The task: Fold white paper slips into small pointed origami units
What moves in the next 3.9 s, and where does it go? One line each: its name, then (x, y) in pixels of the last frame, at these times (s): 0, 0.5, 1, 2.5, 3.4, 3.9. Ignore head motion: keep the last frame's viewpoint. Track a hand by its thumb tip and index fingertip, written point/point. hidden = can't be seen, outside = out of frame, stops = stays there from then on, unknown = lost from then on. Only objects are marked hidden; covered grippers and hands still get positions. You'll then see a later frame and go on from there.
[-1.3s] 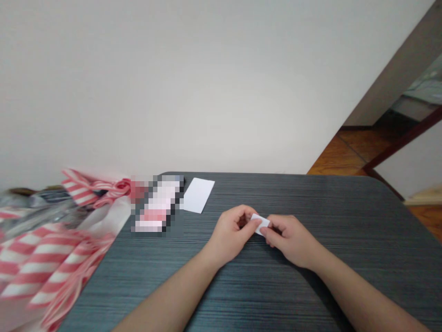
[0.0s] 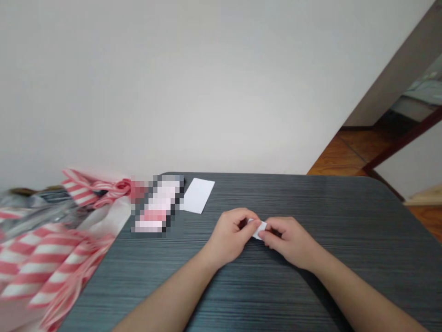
left hand: (259, 222)/(261, 230) (258, 220)/(255, 233) (258, 220)/(256, 233) (257, 218)/(262, 222) (265, 233)/(267, 224) (263, 225)/(266, 228)
right hand: (260, 232)/(268, 245) (264, 227)/(269, 241) (267, 222)/(268, 236) (265, 232)/(263, 228) (267, 222)/(268, 229) (266, 222)/(267, 227)

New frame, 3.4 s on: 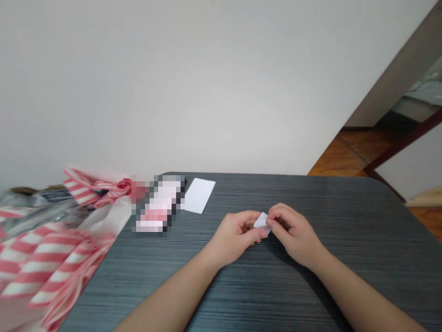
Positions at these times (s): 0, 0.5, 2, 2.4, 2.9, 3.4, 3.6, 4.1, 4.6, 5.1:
left hand: (268, 232)/(270, 224) (265, 224)/(268, 227) (262, 222)/(263, 231) (262, 222)/(263, 232) (262, 222)/(263, 233) (262, 223)/(262, 239) (263, 222)/(261, 238) (260, 221)/(257, 238) (262, 222)/(261, 237) (263, 222)/(262, 238)
right hand: (269, 221)/(270, 228) (268, 221)/(269, 227) (268, 222)/(273, 234) (266, 226)/(266, 233) (267, 222)/(272, 233) (264, 224)/(266, 236) (266, 223)/(272, 235) stops

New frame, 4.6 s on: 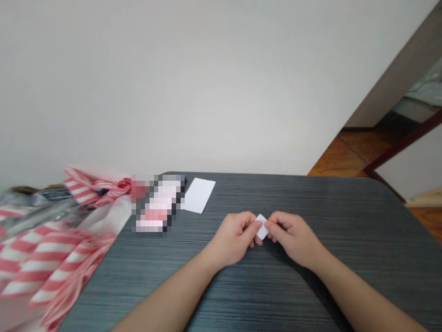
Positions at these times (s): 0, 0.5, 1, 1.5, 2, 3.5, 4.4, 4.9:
right hand: (266, 223)/(272, 238) (268, 223)/(273, 237) (270, 220)/(274, 233) (271, 219)/(275, 233) (269, 223)/(268, 228) (268, 230)/(261, 229) (265, 235)/(259, 231) (265, 231)/(264, 233)

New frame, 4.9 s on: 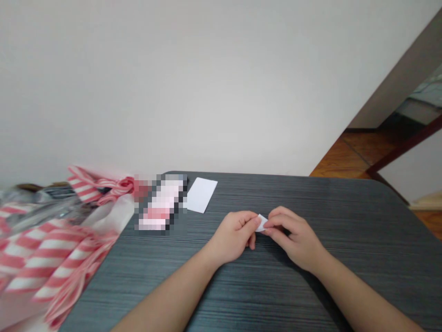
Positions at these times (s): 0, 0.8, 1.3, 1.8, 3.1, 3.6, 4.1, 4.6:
right hand: (267, 230)/(265, 232) (268, 224)/(269, 226) (267, 221)/(272, 234) (269, 220)/(274, 232) (267, 225)/(274, 237) (268, 221)/(275, 232) (273, 218)/(278, 231) (272, 219)/(275, 230)

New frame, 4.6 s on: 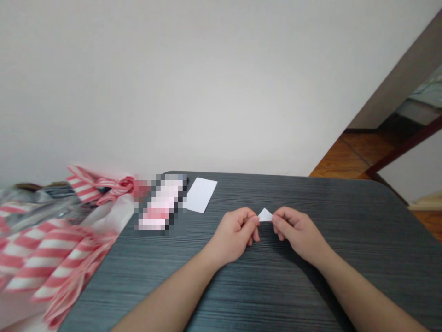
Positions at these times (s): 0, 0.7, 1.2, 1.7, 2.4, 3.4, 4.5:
small folded white origami paper: (265, 216) (262, 221) (263, 226) (265, 225) (264, 226) (264, 223) (264, 222)
left hand: (260, 219)/(257, 231) (265, 222)/(260, 236) (263, 221)/(263, 223) (265, 222)/(264, 225) (268, 226)/(268, 228) (261, 219)/(267, 220) (265, 223)/(262, 230)
right hand: (272, 219)/(275, 230) (268, 225)/(273, 238) (270, 227)/(276, 239) (267, 226)/(267, 228) (265, 227)/(267, 228) (270, 223)/(262, 219) (266, 228)/(268, 219)

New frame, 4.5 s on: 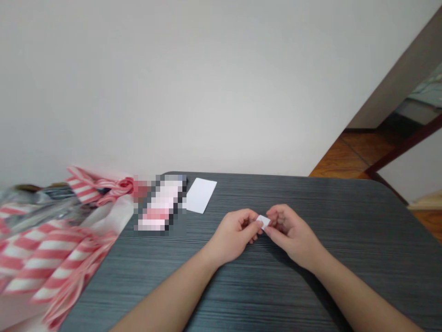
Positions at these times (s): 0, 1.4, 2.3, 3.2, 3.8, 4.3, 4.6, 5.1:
left hand: (265, 223)/(262, 230) (263, 223)/(262, 234) (262, 223)/(259, 239) (263, 223)/(262, 236) (257, 215)/(259, 224) (257, 216)/(257, 220) (256, 212)/(255, 215) (256, 213)/(259, 211)
right hand: (266, 228)/(267, 219) (263, 228)/(270, 242) (265, 224)/(267, 236) (266, 223)/(265, 232) (271, 219)/(269, 223) (268, 223)/(267, 222) (272, 218)/(271, 219) (274, 218)/(275, 223)

